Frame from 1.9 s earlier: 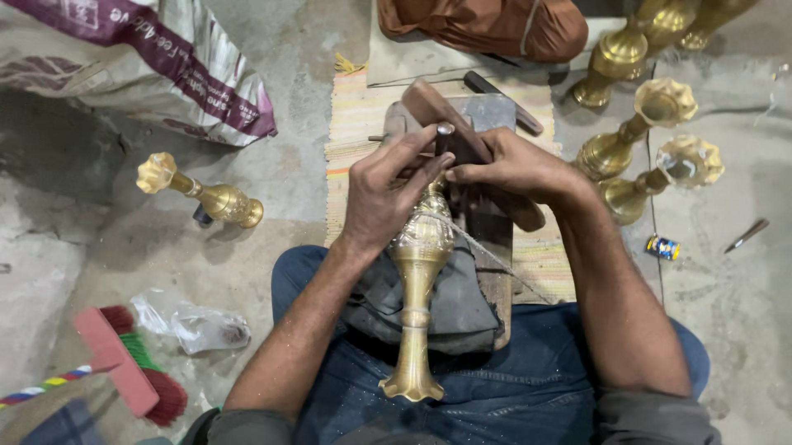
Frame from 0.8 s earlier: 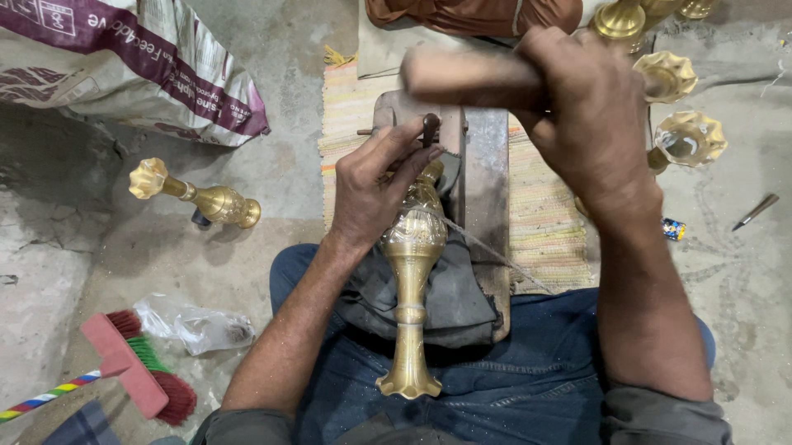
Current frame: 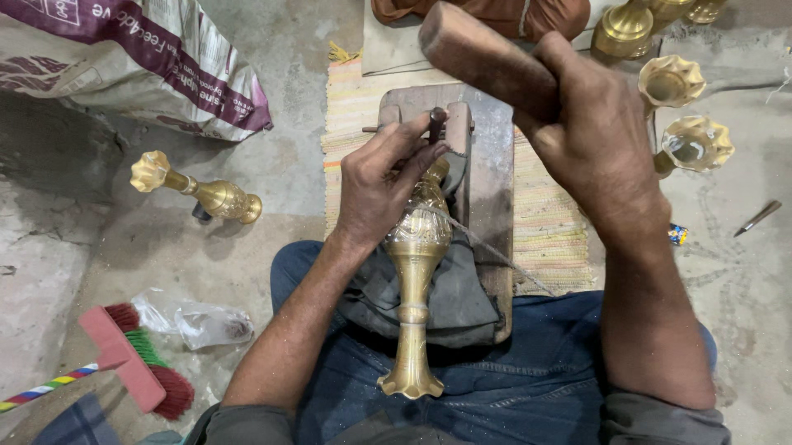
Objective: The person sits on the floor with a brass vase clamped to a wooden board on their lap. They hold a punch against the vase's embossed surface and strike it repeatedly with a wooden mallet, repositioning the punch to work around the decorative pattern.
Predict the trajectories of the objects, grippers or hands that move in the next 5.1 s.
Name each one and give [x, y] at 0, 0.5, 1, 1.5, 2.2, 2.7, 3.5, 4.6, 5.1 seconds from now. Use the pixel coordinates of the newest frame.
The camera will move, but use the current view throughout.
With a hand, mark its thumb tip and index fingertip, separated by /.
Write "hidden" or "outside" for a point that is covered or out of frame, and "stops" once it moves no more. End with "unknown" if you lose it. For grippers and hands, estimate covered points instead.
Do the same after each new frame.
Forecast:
wooden mallet block: [530, 84] [522, 112] [514, 107] [534, 136] [483, 135] [491, 123] [483, 137] [464, 107] [459, 135]
dark metal punch: [436, 129] [417, 143] [414, 158] [420, 162] [374, 159] [385, 150] [381, 158] [375, 152] [362, 156]
left hand: [438, 152]/[431, 121] [421, 164]/[413, 132] [419, 186]/[410, 153] [428, 182]/[418, 148] [381, 182]/[371, 149] [393, 178]/[383, 145] [389, 180]/[380, 149] [378, 181]/[374, 149] [363, 176]/[360, 145]
right hand: [527, 107]/[543, 73] [497, 121]/[513, 87] [506, 139]/[530, 108] [514, 135]/[530, 120] [479, 143]/[487, 119] [472, 133]/[489, 110] [473, 145]/[482, 124] [452, 145]/[463, 118] [452, 140]/[459, 116]

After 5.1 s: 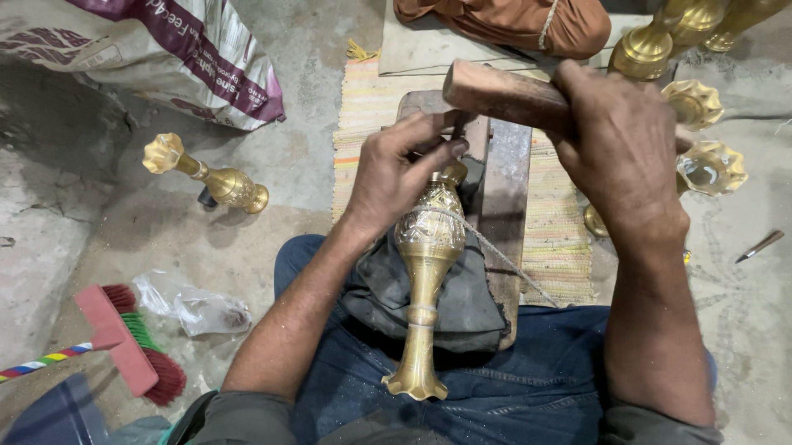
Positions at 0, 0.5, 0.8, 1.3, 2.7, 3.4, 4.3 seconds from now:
wooden mallet block: [559, 111] [619, 63] [560, 105] [553, 103] [547, 110] [541, 105] [536, 100]
right hand: [549, 117]/[565, 92] [556, 89]/[573, 51] [549, 108]/[557, 86] [542, 113]/[562, 89] [538, 115]/[551, 86] [530, 118]/[542, 90] [523, 122]/[544, 99]

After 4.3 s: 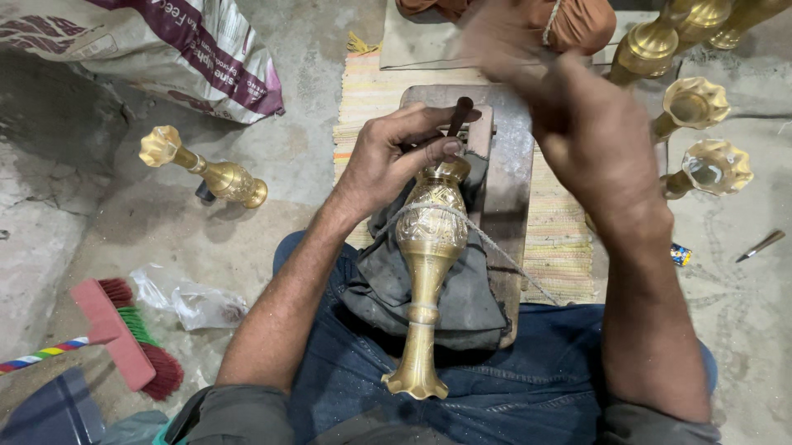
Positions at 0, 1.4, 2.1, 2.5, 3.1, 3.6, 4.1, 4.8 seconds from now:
wooden mallet block: [551, 89] [486, 141] [563, 92] [565, 103] [578, 112] [566, 90] [565, 77] [568, 105]
dark metal punch: [458, 120] [444, 136] [452, 134] [452, 136] [451, 132] [453, 123] stops
left hand: [457, 152]/[470, 115] [449, 159]/[440, 121] [454, 158]/[450, 123] [456, 158]/[454, 121] [456, 155]/[450, 122] [457, 152]/[451, 118] [457, 153]/[456, 117] [459, 148]/[453, 109]
right hand: [537, 113]/[560, 88] [462, 177]/[480, 170] [548, 112]/[571, 79] [543, 97]/[566, 83] [561, 108]/[578, 84] [552, 109]/[579, 81] [549, 101]/[574, 63] [548, 111]/[574, 78]

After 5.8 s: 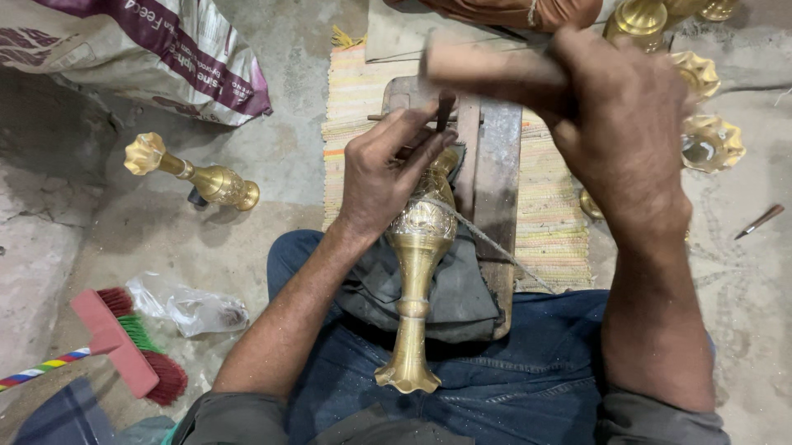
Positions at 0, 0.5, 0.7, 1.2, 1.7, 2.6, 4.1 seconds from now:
wooden mallet block: [554, 80] [549, 76] [549, 65] [564, 90] [550, 66] [547, 90] [569, 65]
right hand: [535, 92]/[558, 65] [538, 102]/[558, 70] [543, 97]/[560, 67] [549, 93]/[553, 63] [530, 96]/[549, 65] [538, 102]/[550, 67] [552, 63]/[576, 44]

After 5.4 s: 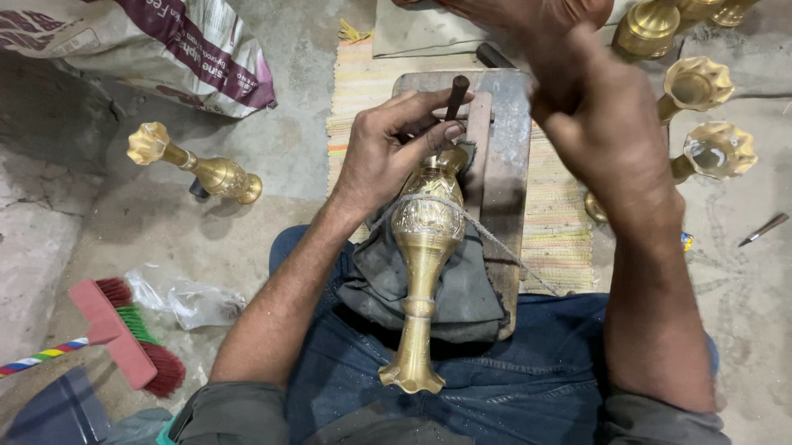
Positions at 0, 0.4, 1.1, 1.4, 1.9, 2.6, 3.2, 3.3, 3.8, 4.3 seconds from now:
wooden mallet block: [559, 59] [564, 58] [544, 89] [559, 54] [543, 94] [548, 72] [477, 131] [482, 131] [484, 131] [488, 121]
dark metal punch: [454, 103] [455, 102] [451, 109] [451, 105] [449, 111] [448, 111] [407, 98] [359, 99] [475, 412] hidden
left hand: [453, 136]/[456, 98] [454, 136]/[459, 97] [452, 139]/[458, 106] [451, 139]/[461, 97] [450, 141]/[464, 101] [446, 142]/[459, 100] [412, 116]/[419, 87] [372, 112]/[378, 89] [525, 395]/[541, 389] [470, 401]/[489, 383]
right hand: [543, 100]/[562, 69] [542, 92]/[565, 73] [537, 95]/[552, 62] [526, 93]/[545, 66] [534, 105]/[554, 69] [524, 97]/[553, 65] [445, 153]/[461, 160] [452, 157]/[471, 168] [459, 149]/[472, 159] [464, 145]/[479, 156]

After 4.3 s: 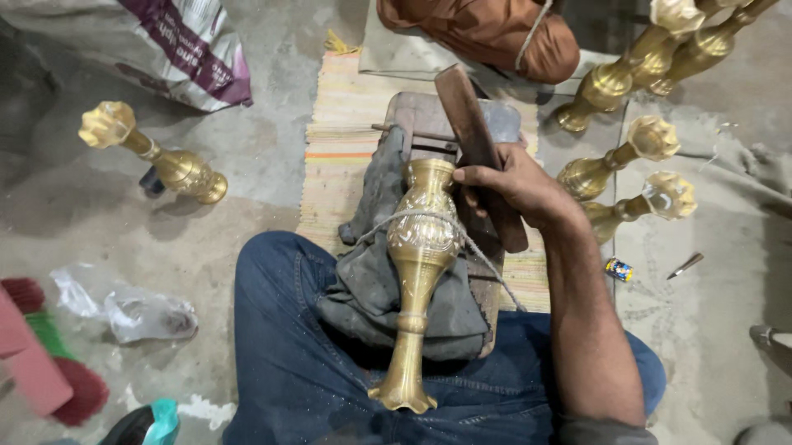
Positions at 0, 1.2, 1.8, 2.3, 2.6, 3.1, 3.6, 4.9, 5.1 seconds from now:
wooden mallet block: [480, 158] [483, 147] [482, 152] [490, 152] [493, 146] [498, 143] [530, 98] [583, 82] [590, 78]
dark metal punch: hidden hidden [303, 236] [447, 101] [440, 91] [462, 98] [483, 118] [477, 114] [478, 110]
embossed brass vase: [418, 277] [413, 269] [413, 269] [427, 265] [431, 258] stops
left hand: [463, 421]/[481, 403] [246, 286]/[223, 243] [317, 239]/[315, 213] [459, 122]/[455, 89] [462, 115]/[452, 81] [467, 121]/[463, 80] [477, 142]/[480, 103] stops
right hand: [457, 177]/[468, 188] [455, 168]/[458, 171] [456, 168]/[460, 177] [465, 165]/[460, 170] [467, 160]/[465, 169] [467, 156]/[464, 160] [522, 134]/[539, 100] [573, 97]/[601, 64] [573, 94]/[602, 55]

